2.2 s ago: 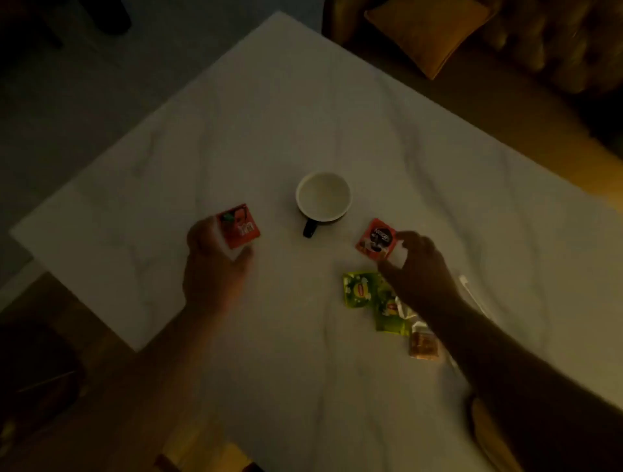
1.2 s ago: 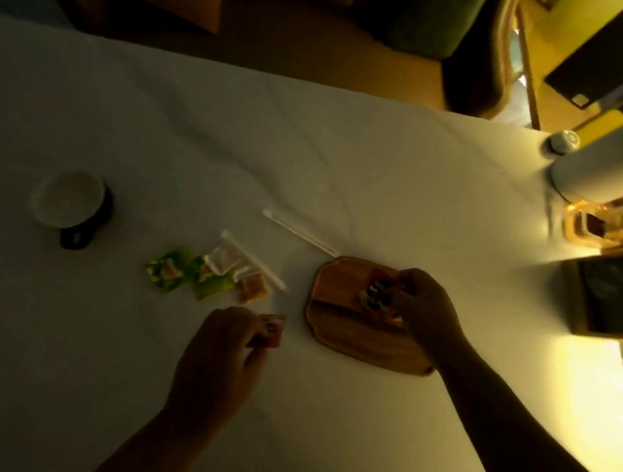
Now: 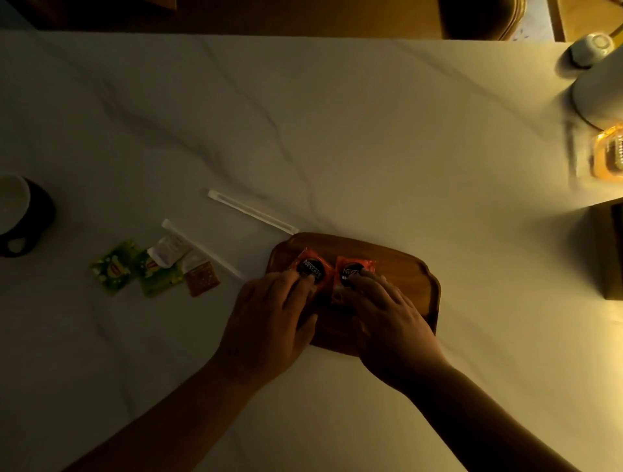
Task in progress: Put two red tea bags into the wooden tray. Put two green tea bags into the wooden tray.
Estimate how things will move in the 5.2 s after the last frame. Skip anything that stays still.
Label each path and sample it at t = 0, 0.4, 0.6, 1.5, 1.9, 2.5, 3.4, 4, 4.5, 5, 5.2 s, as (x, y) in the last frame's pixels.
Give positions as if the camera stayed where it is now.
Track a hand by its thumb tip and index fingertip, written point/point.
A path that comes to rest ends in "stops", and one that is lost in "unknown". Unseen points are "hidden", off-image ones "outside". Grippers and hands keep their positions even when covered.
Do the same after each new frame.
red Nescafe sachet: (311, 272) (305, 251) (305, 247) (303, 252) stops
red Nescafe sachet: (353, 276) (343, 265) (341, 255) (334, 252) (341, 263) stops
green Lipton tea bag: (116, 268) (116, 268) (116, 268) (116, 268) (116, 268) (113, 291) (124, 300) (294, 310) (305, 303) (296, 300) (293, 300)
green Lipton tea bag: (158, 273) (158, 273) (158, 273) (158, 273) (158, 273) (133, 287) (184, 295) (345, 320) (340, 314) (333, 313) (330, 314)
left hand: (311, 314)/(304, 278) (308, 288)/(303, 258) (310, 285)/(302, 255) (278, 282)/(272, 257) (143, 294)/(121, 267) (107, 310)/(88, 299) (106, 310)/(100, 308) (297, 307)/(285, 305) (305, 325)/(302, 300) (300, 334)/(296, 317) (296, 336)/(292, 316)
right hand: (355, 325)/(342, 285) (333, 316)/(333, 265) (330, 298)/(330, 258) (317, 300)/(315, 265) (175, 300)/(176, 277) (137, 306)/(144, 284) (162, 300)/(168, 286) (338, 320)/(348, 309) (346, 348)/(350, 313) (332, 363)/(327, 326) (332, 366)/(324, 326)

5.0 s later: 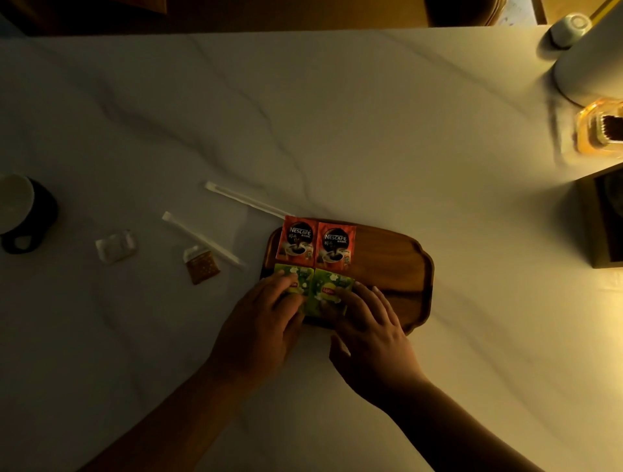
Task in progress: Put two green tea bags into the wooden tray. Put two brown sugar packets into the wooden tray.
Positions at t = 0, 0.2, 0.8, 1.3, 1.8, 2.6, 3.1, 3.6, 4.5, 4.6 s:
brown sugar packet: (201, 265) (201, 265) (201, 265) (201, 265) (201, 265) (184, 263) (190, 291) (212, 299) (210, 297) (210, 291)
brown sugar packet: (116, 247) (116, 247) (116, 247) (116, 247) (116, 247) (101, 253) (145, 294) (176, 299) (174, 306) (183, 304)
white paper-wrapped straw: (203, 239) (203, 239) (203, 239) (203, 239) (203, 239) (203, 239) (185, 274) (214, 312) (216, 246) (216, 246)
left hand: (299, 314)/(295, 298) (296, 315)/(292, 297) (291, 314)/(288, 292) (295, 270)/(301, 246) (292, 272)/(299, 247) (123, 282)/(108, 248) (151, 312)/(142, 299) (177, 298)/(173, 302) (191, 306)/(176, 307) (198, 306)/(183, 308)
right hand: (332, 340)/(326, 306) (332, 343)/(323, 306) (328, 345)/(319, 309) (325, 293)/(330, 251) (322, 300)/(327, 256) (182, 304)/(163, 260) (180, 307)/(178, 269) (218, 306)/(213, 288) (210, 308)/(219, 279) (204, 303)/(221, 276)

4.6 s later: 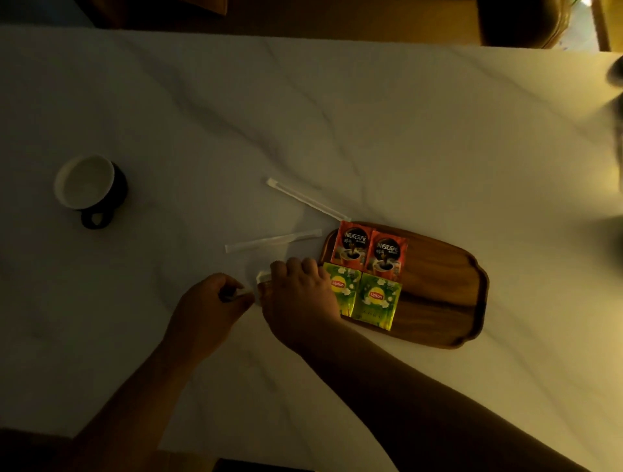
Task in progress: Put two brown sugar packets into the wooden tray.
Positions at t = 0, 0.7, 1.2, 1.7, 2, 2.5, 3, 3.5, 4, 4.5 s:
brown sugar packet: (265, 282) (391, 262) (421, 261) (429, 258) (429, 258) (429, 258) (429, 258) (429, 258) (425, 263) (421, 266)
brown sugar packet: (239, 292) (321, 297) (376, 286) (411, 292) (429, 287) (430, 293) (418, 307) (412, 308) stops
left hand: (253, 296)/(241, 296) (327, 293)/(326, 292) (376, 283)/(372, 276) (409, 292)/(402, 283) (435, 310)/(429, 292) (414, 292)/(411, 274) (380, 301)/(381, 273) (383, 296)/(385, 267) (380, 290)/(388, 261) (382, 290)/(388, 263)
right hand: (261, 294)/(277, 269) (379, 263)/(389, 258) (428, 262)/(443, 238) (423, 271)/(408, 285) (433, 292)/(419, 280) (432, 298)/(427, 286) (421, 320)/(422, 291) (417, 318)/(415, 284) (412, 303)/(414, 270) (412, 299)/(415, 272)

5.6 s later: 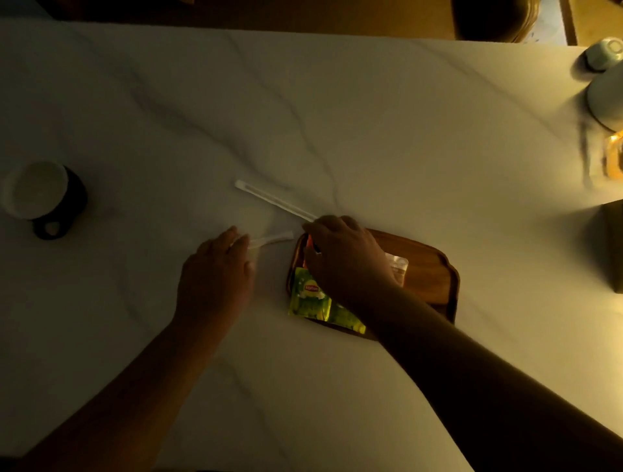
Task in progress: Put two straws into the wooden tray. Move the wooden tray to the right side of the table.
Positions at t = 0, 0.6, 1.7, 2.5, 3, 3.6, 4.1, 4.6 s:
red Nescafe sachet: (311, 252) (311, 252) (311, 252) (311, 252) (311, 252) (311, 252) (326, 246) (416, 250)
red Nescafe sachet: hidden (364, 255) (364, 255) (364, 255) (364, 255) (364, 255) (365, 261) (466, 279)
green Lipton tea bag: (311, 294) (311, 294) (311, 294) (311, 294) (311, 294) (311, 294) (317, 295) (408, 294)
green Lipton tea bag: (347, 315) (347, 315) (347, 315) (347, 315) (347, 315) (347, 315) (356, 306) (438, 318)
brown sugar packet: (396, 269) (396, 269) (396, 269) (396, 269) (396, 269) (396, 269) (397, 275) (489, 303)
brown sugar packet: (389, 314) (389, 314) (389, 314) (389, 314) (389, 314) (389, 314) (393, 316) (474, 343)
white paper-wrapped straw: (251, 244) (206, 255) (423, 288) (419, 292) (416, 293) (416, 293) (419, 295) (497, 332)
white paper-wrapped straw: (278, 202) (237, 194) (432, 300) (423, 295) (425, 297) (425, 297) (428, 300) (505, 341)
wooden tray: (374, 285) (374, 285) (374, 285) (374, 285) (376, 286) (372, 285) (375, 286) (461, 311)
left hand: (243, 265)/(242, 242) (196, 283)/(194, 285) (417, 314)/(416, 290) (410, 323)/(420, 293) (291, 251)/(281, 238) (288, 265)/(289, 255) (293, 254)/(289, 264) (399, 245)/(383, 256)
right hand: (306, 249)/(305, 224) (257, 213)/(259, 212) (444, 322)/(434, 301) (429, 338)/(420, 299) (456, 295)/(461, 284) (455, 294)/(457, 292) (459, 295)/(460, 295) (539, 349)/(542, 351)

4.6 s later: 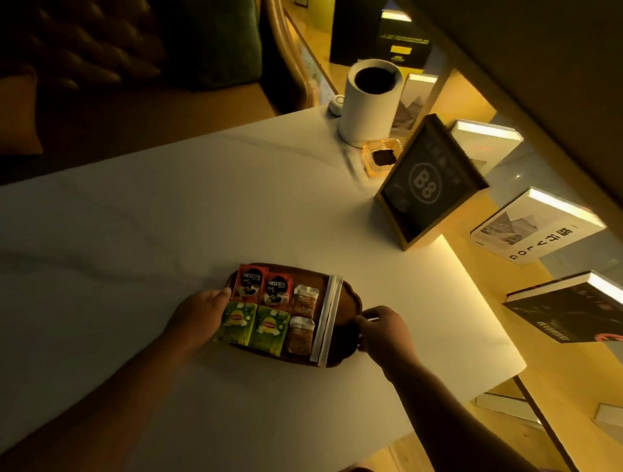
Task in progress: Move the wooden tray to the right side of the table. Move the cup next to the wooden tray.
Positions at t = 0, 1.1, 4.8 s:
red Nescafe sachet: (250, 283) (351, 208) hidden
red Nescafe sachet: (277, 290) (364, 229) hidden
green Lipton tea bag: (237, 322) (327, 226) (315, 217)
green Lipton tea bag: (270, 330) (339, 244) (328, 241)
brown sugar packet: (305, 300) (371, 253) hidden
brown sugar packet: (301, 336) (345, 266) (340, 264)
white paper-wrapped straw: (324, 318) (365, 276) (363, 274)
white paper-wrapped straw: (332, 322) (369, 284) (366, 281)
wooden tray: (292, 315) (354, 255) (348, 250)
left hand: (224, 287)/(225, 300) (338, 200)/(324, 207) (74, 355)/(36, 342)
right hand: (357, 316)/(360, 317) (393, 305)/(388, 302) (64, 308)/(57, 327)

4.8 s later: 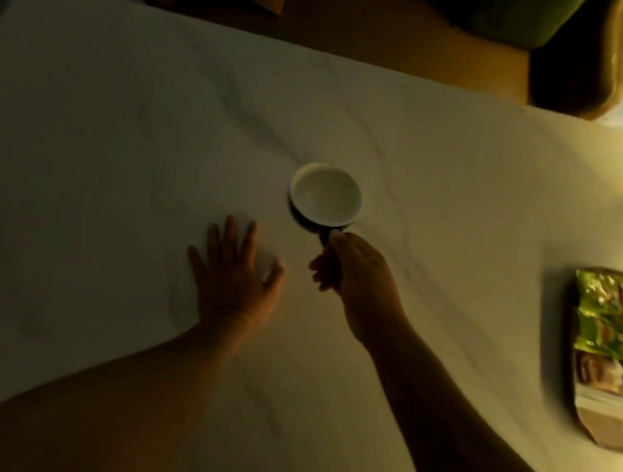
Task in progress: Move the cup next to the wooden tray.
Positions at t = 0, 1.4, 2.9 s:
dark cup with white interior: (324, 198) outside outside
left hand: (276, 264)/(250, 226) (527, 405)/(532, 345) (532, 410)/(536, 348)
right hand: (333, 234)/(317, 250) outside outside

